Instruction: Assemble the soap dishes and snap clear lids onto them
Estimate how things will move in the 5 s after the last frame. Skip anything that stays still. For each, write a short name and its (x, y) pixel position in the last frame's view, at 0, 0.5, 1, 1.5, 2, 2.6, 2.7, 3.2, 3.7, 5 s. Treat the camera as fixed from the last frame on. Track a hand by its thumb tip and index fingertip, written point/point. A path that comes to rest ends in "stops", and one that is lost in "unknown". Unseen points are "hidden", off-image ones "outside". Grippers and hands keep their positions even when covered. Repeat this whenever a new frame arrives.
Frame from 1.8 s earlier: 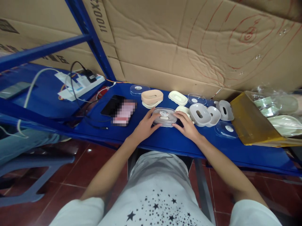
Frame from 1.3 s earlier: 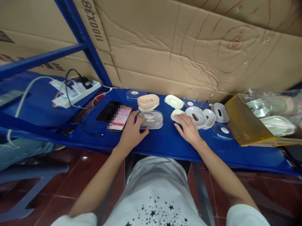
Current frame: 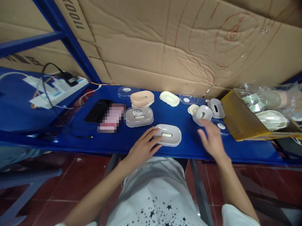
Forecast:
grey slotted soap dish tray: (168, 134) (168, 135) (166, 137) (165, 137) (164, 125) (168, 122) (168, 122) (167, 122) (168, 122) (165, 120)
clear lid with sticker: (221, 127) (199, 138) (167, 134) (165, 135) (164, 122) (169, 119) (169, 119) (167, 119) (168, 119) (165, 117)
grey slotted soap dish tray: (203, 115) (203, 115) (203, 115) (203, 115) (204, 118) (204, 121) (204, 121) (204, 121) (204, 121) (202, 125)
left hand: (160, 145)/(163, 139) (159, 145)/(163, 136) (160, 146)/(161, 131) (160, 145)/(161, 132) (157, 133)/(160, 125) (166, 126)/(170, 117) (166, 125)/(171, 117) (161, 125)/(166, 117) (162, 126)/(167, 118) (160, 125)/(164, 117)
right hand: (198, 132)/(197, 121) (202, 148)/(203, 137) (170, 146)/(171, 132) (173, 147)/(170, 133) (202, 129)/(202, 123) (175, 130)/(173, 116) (175, 129)/(173, 116) (174, 128)/(171, 116) (174, 131)/(173, 117) (197, 136)/(196, 129)

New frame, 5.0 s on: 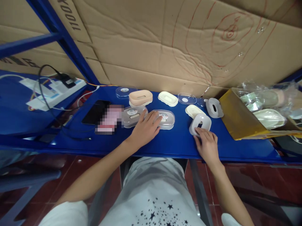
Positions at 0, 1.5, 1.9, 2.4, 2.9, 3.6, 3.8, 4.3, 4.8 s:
grey slotted soap dish tray: (200, 125) (188, 136) (180, 138) (173, 140) stops
cream soap dish base: (193, 111) (187, 146) hidden hidden hidden hidden hidden hidden hidden
clear lid with sticker: (187, 99) (187, 99) (187, 99) (187, 101) (184, 131) (174, 138) stops
left hand: (158, 126)/(163, 118) (181, 144)/(184, 142) (173, 149)/(176, 146) (168, 152)/(170, 148) (176, 153)/(181, 143) (168, 151)/(173, 143) (167, 152)/(173, 142) stops
right hand: (196, 136)/(194, 129) (195, 149)/(194, 141) (187, 153)/(185, 147) (186, 105)/(186, 103) (189, 146)/(185, 146) (180, 152)/(179, 139) (180, 152)/(178, 140) (181, 152)/(181, 144) (181, 152)/(182, 146)

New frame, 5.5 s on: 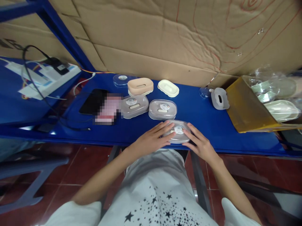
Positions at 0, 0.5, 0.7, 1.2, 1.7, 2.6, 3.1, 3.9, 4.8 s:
grey slotted soap dish tray: (176, 133) (223, 114) stops
clear lid with sticker: (178, 130) (225, 112) stops
grey slotted soap dish tray: (220, 99) (220, 99) (220, 99) (220, 99) (220, 85) (182, 133) (177, 134) (178, 135) (176, 137)
cream soap dish base: (168, 88) (168, 88) (169, 89) (188, 129) (178, 136) (177, 145) hidden hidden hidden
clear lid with sticker: (205, 92) (205, 92) (205, 92) (205, 92) (205, 92) (205, 92) (205, 92) (197, 117) (176, 133)
left hand: (169, 143)/(175, 135) (168, 140)/(174, 132) (167, 139)/(172, 131) (171, 143)/(177, 135) (167, 145)/(172, 144) (172, 150)/(176, 134) (171, 147)/(174, 136) (170, 145)/(173, 136) (167, 145)/(172, 131)
right hand: (185, 143)/(185, 131) (190, 103)/(186, 95) (175, 99)/(173, 96) (193, 138)/(198, 141) (212, 94)/(215, 94) (186, 143)/(184, 127) (184, 144)/(179, 132) (199, 124)/(191, 118) (182, 147)/(172, 139)

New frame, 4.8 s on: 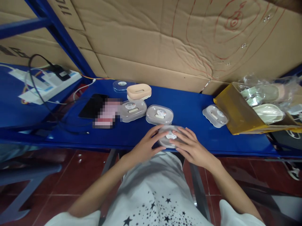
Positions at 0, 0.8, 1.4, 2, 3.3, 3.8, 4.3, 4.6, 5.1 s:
grey soap dish: (133, 111) (133, 111) (133, 111) (133, 111) (133, 111) (152, 120) (175, 104) stops
clear lid with sticker: (132, 107) (132, 107) (132, 107) (132, 107) (132, 107) (152, 116) (175, 102) stops
grey slotted soap dish tray: (172, 138) (173, 138) (188, 128) (186, 123) (190, 130) (196, 119) (203, 106) stops
clear lid with sticker: (172, 135) (174, 135) (189, 125) (186, 119) (191, 127) (197, 115) (203, 103) stops
peach slotted soap dish tray: (139, 91) (139, 91) (139, 91) (139, 91) (139, 91) (139, 91) (139, 91) (168, 95) (142, 105)
cream soap dish base: (140, 99) (140, 99) (140, 99) (140, 99) (140, 99) (140, 99) (145, 95) (138, 115) (122, 107)
left hand: (164, 148)/(169, 133) (167, 147)/(173, 137) (122, 123)/(119, 117) (165, 144)/(170, 134) (129, 93)/(128, 86) (158, 132)/(160, 116) (145, 101)/(148, 97) (135, 124)/(137, 121) (121, 120)/(120, 118)
right hand: (178, 148)/(169, 141) (179, 149)/(176, 138) (192, 138)/(192, 126) (157, 90)/(152, 86) (196, 141)/(195, 129) (193, 131)/(199, 119) (189, 107)/(186, 100) (167, 101)/(166, 100) (142, 128)/(139, 115)

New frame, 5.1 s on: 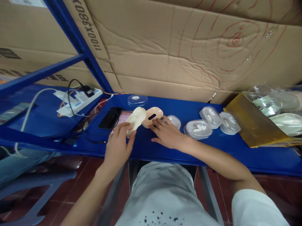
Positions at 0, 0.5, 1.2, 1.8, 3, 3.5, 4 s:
peach slotted soap dish tray: (152, 117) (150, 119) (160, 135) (155, 140) (154, 147) (154, 147) (156, 139)
cream soap dish base: (136, 119) (148, 146) hidden hidden hidden hidden hidden
clear lid with sticker: (137, 100) (137, 100) (137, 100) (135, 101) (156, 143) (155, 143) (156, 137)
left hand: (134, 131)/(133, 129) (143, 160)/(147, 157) (153, 148)/(155, 136) (154, 150)/(155, 140) (156, 156)/(148, 134) (154, 158)/(153, 138) (156, 148)/(153, 132)
right hand: (152, 139)/(150, 126) (165, 124)/(155, 120) (162, 147)/(155, 140) (142, 106)/(138, 100) (164, 158)/(159, 143) (164, 156)/(161, 139) (171, 146)/(173, 129)

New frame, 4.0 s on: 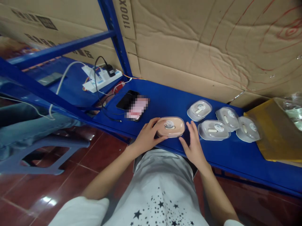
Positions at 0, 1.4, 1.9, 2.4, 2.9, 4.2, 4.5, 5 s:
grey soap dish: (199, 111) (184, 104) (184, 102) (182, 102) (188, 109) (188, 116) (189, 118) (187, 120)
clear lid with sticker: (200, 109) (185, 101) (184, 99) (183, 99) (189, 106) (190, 113) (191, 114) (196, 108)
grey slotted soap dish tray: (214, 131) (204, 112) (206, 104) (213, 104) stops
clear lid with sticker: (216, 128) (205, 108) (207, 101) (215, 101) stops
grey slotted soap dish tray: (227, 119) (227, 119) (227, 119) (228, 115) (233, 115) stops
clear lid with sticker: (229, 116) (229, 116) (229, 116) (229, 112) (235, 112) stops
peach slotted soap dish tray: (170, 127) (173, 89) (173, 89) (173, 89) (173, 89) (174, 91) (174, 104) (178, 102)
clear lid with sticker: (170, 125) (173, 87) (173, 87) (173, 87) (173, 87) (174, 89) (174, 95) (170, 91)
left hand: (166, 136)/(166, 120) (179, 109)/(182, 104) (173, 104)/(182, 96) (169, 102)/(178, 95) (176, 108)/(186, 104) (175, 97)/(176, 87) (175, 99)/(173, 95) (183, 105)/(182, 103)
right hand: (182, 137)/(187, 121) (205, 118)/(205, 107) (215, 108)/(215, 101) (233, 108)/(230, 103) (191, 120)/(191, 108) (191, 123)/(190, 111) (191, 125)/(191, 113) (199, 114)/(198, 107)

